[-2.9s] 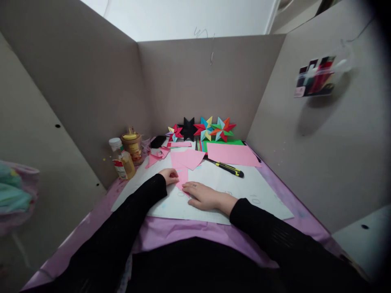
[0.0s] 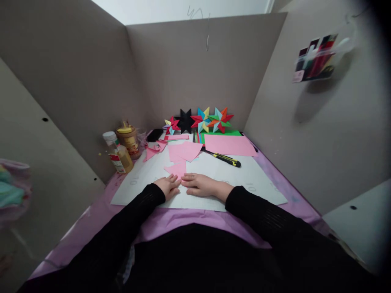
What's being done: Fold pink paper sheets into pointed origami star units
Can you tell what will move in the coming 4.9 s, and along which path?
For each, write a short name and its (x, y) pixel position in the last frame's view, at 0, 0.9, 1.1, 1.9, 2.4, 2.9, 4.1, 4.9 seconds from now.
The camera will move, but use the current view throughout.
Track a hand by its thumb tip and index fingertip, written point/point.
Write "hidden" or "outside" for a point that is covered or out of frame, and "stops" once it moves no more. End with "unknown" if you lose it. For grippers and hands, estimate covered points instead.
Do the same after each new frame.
left hand: (178, 191)/(181, 181) (182, 195)/(186, 186) (183, 196)/(187, 187) (184, 190)/(184, 178) (185, 189)/(184, 179) (185, 189)/(182, 177) (185, 190)/(183, 178) (186, 196)/(184, 177)
right hand: (188, 193)/(180, 187) (192, 185)/(183, 184) (191, 183)/(182, 183) (181, 172)/(180, 170) unknown

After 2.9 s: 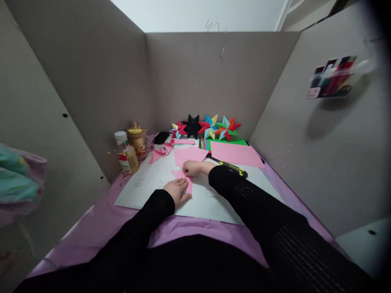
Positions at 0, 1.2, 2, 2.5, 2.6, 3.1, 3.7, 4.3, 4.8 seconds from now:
left hand: (191, 196)/(188, 183) (191, 196)/(188, 184) (192, 203)/(190, 183) (192, 204)/(190, 182) (192, 203)/(190, 182) (181, 185)/(179, 171) (188, 195)/(190, 185) (183, 175)/(181, 173) (186, 175)/(185, 172)
right hand: (187, 174)/(187, 176) (197, 170)/(191, 168) (199, 191)/(188, 191) (198, 198)/(191, 201) (199, 196)/(189, 195) (197, 201)/(186, 197) (198, 201)/(186, 196) (192, 199)/(186, 184) (192, 199)/(186, 184)

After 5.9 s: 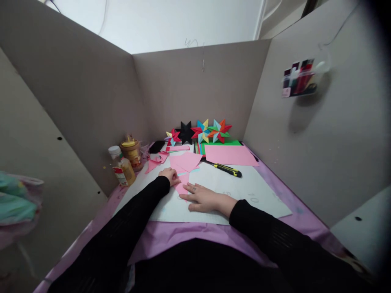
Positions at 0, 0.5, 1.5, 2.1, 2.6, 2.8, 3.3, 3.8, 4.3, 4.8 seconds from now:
folded pink paper triangle: (183, 181) (180, 183) (181, 185) (182, 184) (182, 171) (184, 161) (182, 168) (170, 162) (184, 165) (190, 167)
left hand: (180, 180)/(176, 176) (169, 188)/(173, 183) (177, 191)/(177, 191) (177, 183)/(177, 181) (177, 174)/(174, 168) (186, 170)/(182, 166) (160, 162)/(169, 165) (179, 168)/(178, 175) (185, 174)/(183, 172) (184, 175)/(183, 174)
right hand: (190, 211)/(180, 197) (189, 211)/(180, 197) (190, 193)/(185, 184) (190, 189)/(186, 181) (189, 178)/(191, 171) (192, 169)/(193, 171) (189, 179)/(192, 183) (189, 180)/(192, 184) (194, 175)/(192, 167) (192, 178)/(192, 174)

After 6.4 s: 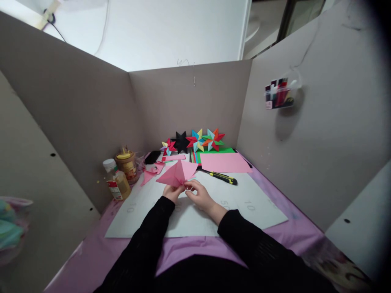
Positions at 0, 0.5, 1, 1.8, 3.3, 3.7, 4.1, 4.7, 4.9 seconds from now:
folded pink paper triangle: (174, 175) (174, 181) (169, 179) (176, 172) (192, 174) (202, 169) (190, 177) (184, 180) (185, 179)
left hand: (185, 185)/(186, 185) (186, 188)/(186, 186) (184, 183)/(183, 181) (186, 186)/(182, 185) (193, 193)/(186, 188) (190, 192)/(186, 188) (183, 187)/(182, 180) stops
right hand: (187, 192)/(183, 184) (186, 191)/(182, 186) (187, 188)/(185, 187) (187, 190)/(188, 194) (196, 177)/(198, 185) (194, 179)/(197, 186) (190, 185)/(190, 189) stops

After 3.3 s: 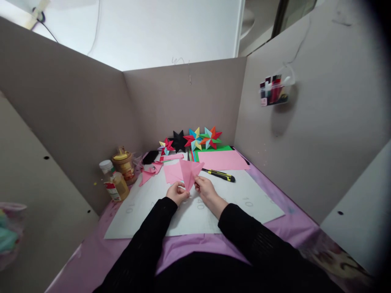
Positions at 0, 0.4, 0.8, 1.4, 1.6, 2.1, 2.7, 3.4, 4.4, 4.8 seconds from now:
folded pink paper triangle: (190, 173) (200, 167) (188, 176) (182, 179) (183, 178) (183, 178) (183, 178) (185, 177) (192, 171) (193, 171)
left hand: (191, 192)/(185, 187) (188, 190)/(185, 186) (182, 186)/(181, 178) (182, 185)/(181, 185) (182, 186)/(181, 185) (183, 186)/(182, 182) (182, 185)/(182, 183) (184, 186)/(185, 186) (187, 191)/(187, 181) (186, 187)/(187, 182)
right hand: (194, 175)/(196, 183) (192, 177)/(196, 184) (189, 184)/(189, 188) (189, 185)/(186, 187) (189, 185)/(186, 187) (189, 186)/(185, 186) (189, 185)/(186, 186) (192, 183)/(188, 182) (192, 181)/(190, 184) (188, 184)/(187, 183)

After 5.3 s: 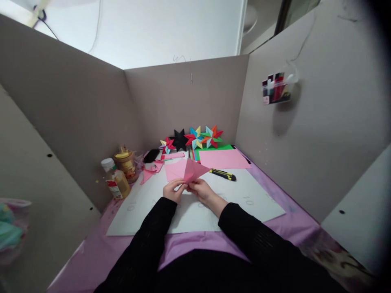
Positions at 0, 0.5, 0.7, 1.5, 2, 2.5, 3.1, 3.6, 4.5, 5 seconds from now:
left hand: (186, 184)/(186, 183) (186, 185)/(184, 184) (187, 184)/(186, 186) (185, 183)/(184, 186) (180, 179)/(180, 182) (184, 182)/(183, 189) (188, 190)/(189, 192) (190, 188)/(189, 191) (187, 187)/(186, 190) (185, 183)/(183, 187)
right hand: (188, 184)/(187, 183) (187, 184)/(187, 186) (187, 183)/(189, 186) (186, 186)/(187, 188) (186, 186)/(187, 188) (186, 185)/(190, 189) (195, 175)/(199, 179) (191, 183)/(193, 183) (188, 188)/(191, 189) (187, 190)/(190, 191)

